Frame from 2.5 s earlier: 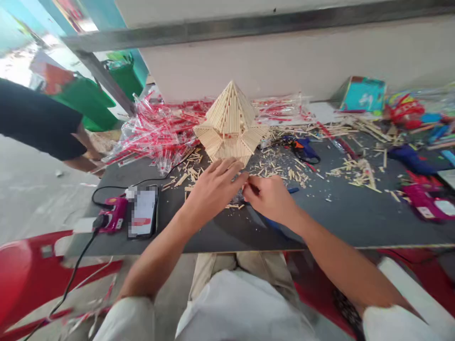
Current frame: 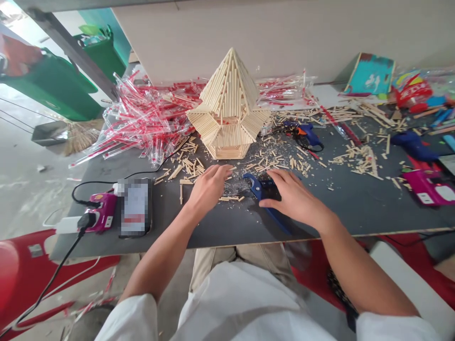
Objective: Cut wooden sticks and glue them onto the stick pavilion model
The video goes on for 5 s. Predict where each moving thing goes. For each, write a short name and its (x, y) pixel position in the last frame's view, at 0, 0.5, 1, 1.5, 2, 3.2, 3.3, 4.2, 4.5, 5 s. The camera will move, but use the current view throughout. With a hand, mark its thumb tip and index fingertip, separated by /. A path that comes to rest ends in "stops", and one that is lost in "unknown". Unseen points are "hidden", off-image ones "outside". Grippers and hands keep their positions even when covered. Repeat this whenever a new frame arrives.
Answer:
blue-handled cutter: (264, 192) (271, 192) (263, 182) (248, 182) (245, 181) (243, 179) (243, 180) (278, 180) stops
short wooden stick: hidden (233, 168) (236, 169) (235, 168) (233, 169) (232, 170) (233, 170) (228, 170) (243, 167) (239, 106)
left hand: (224, 174)/(233, 170) (228, 172)/(232, 169) (229, 174)/(235, 169) (231, 174)/(232, 171) (231, 174)/(231, 171) (229, 175)/(232, 173) (229, 176)/(232, 173) (233, 169)/(231, 172) (244, 173)/(246, 170) (246, 106)/(244, 106)
right hand: (260, 198)/(265, 172) (276, 201)/(277, 180) (271, 192)/(262, 188) (254, 190)/(246, 188) (252, 190)/(244, 186) (248, 186)/(251, 204) (248, 187)/(250, 205) (278, 189)/(295, 178) (271, 180)/(276, 157) (241, 112)/(238, 105)

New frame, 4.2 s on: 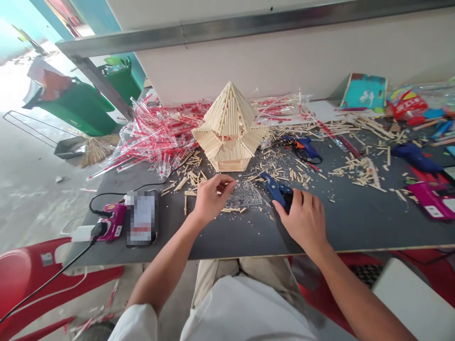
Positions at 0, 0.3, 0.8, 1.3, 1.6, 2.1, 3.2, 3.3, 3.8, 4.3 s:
short wooden stick: (229, 183) (242, 181) (235, 132) (234, 137) (234, 132) (236, 131) (241, 123) stops
left hand: (233, 182)/(232, 185) (243, 186)/(245, 184) (240, 133)/(239, 131) (241, 126)/(232, 144) (240, 126)/(231, 143) (235, 132)/(233, 143) (227, 126)/(228, 132) (227, 126)/(228, 132) (235, 130)/(232, 132) (233, 129)/(229, 132)
right hand: (278, 201)/(295, 190) (270, 193)/(273, 171) (236, 137)/(234, 131) (233, 147)/(231, 130) (236, 145)/(232, 126) (241, 140)/(234, 124) (244, 132)/(235, 120) stops

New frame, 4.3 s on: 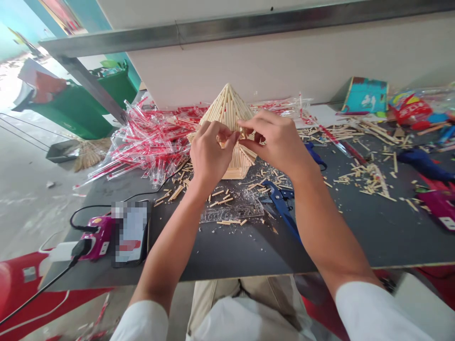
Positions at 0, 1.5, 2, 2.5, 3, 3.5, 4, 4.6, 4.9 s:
blue hot glue gun with orange trigger: (313, 153) hidden (309, 150) (326, 115) (337, 69) (291, 92) (288, 93) (291, 93) (300, 95)
short wooden stick: (239, 132) (240, 133) (222, 132) hidden hidden hidden hidden hidden hidden
left hand: (233, 135)/(228, 138) (236, 136)/(237, 141) (218, 137)/(217, 141) (205, 133)/(205, 137) (203, 136)/(202, 137) (204, 141)/(201, 143) (203, 142)/(202, 145) (204, 144)/(202, 147) (205, 145)/(203, 148)
right hand: (244, 139)/(234, 126) (255, 149)/(251, 128) (294, 157)/(311, 157) (323, 133)/(334, 123) (309, 100)/(322, 85) (288, 112)/(289, 92) (288, 112)/(285, 97) (287, 112)/(287, 94) (280, 115)/(288, 98)

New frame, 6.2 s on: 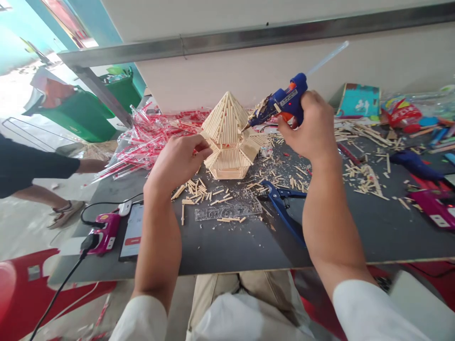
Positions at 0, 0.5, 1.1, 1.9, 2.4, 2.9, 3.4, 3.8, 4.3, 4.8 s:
short wooden stick: hidden (287, 245) (259, 186) (196, 134) hidden hidden hidden hidden hidden hidden
left hand: (208, 151)/(208, 156) (285, 254)/(274, 255) (255, 184)/(253, 189) (194, 135)/(190, 139) (212, 143)/(209, 144) (214, 143)/(212, 144) (217, 144)/(216, 145) (216, 143)/(215, 144) (219, 142)/(217, 145) (218, 138)/(218, 140)

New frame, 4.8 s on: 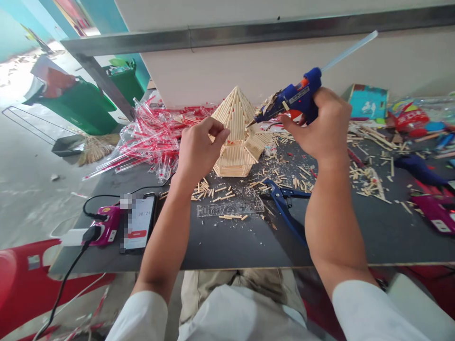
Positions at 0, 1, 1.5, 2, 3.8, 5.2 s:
blue hot glue gun with orange trigger: (298, 97) (288, 106) (289, 106) (290, 104) (305, 154) hidden
left hand: (225, 133)/(224, 135) (226, 134)/(225, 136) (225, 134)/(223, 136) (224, 134)/(221, 136) (224, 134)/(223, 134) (240, 137)/(241, 140)
right hand: (279, 115)/(294, 106) (285, 124)/(285, 112) (282, 122)/(283, 106) (284, 123)/(287, 113) (292, 148)/(309, 153) (238, 150)/(236, 130)

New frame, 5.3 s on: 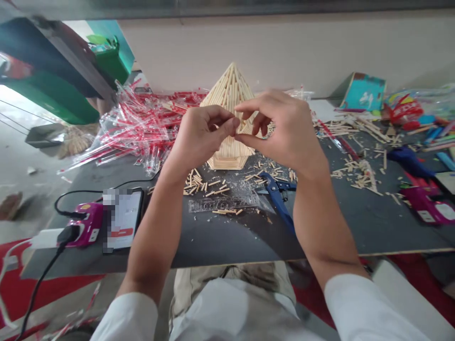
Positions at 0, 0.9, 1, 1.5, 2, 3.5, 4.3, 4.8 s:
short wooden stick: (235, 125) (242, 115) (241, 116) (241, 117) (241, 119) (240, 123) (240, 118) (240, 117)
left hand: (234, 123)/(235, 127) (220, 120)/(221, 124) (220, 121)/(221, 124) (219, 121)/(219, 124) (220, 120)/(221, 123) (221, 122)/(222, 125) (232, 110)/(214, 101) (233, 115)/(212, 101)
right hand: (234, 137)/(232, 114) (234, 133)/(236, 108) (235, 133)/(236, 107) (235, 133)/(236, 111) (238, 129)/(236, 115) (240, 128)/(236, 124) (238, 126)/(237, 110) (239, 130)/(236, 113)

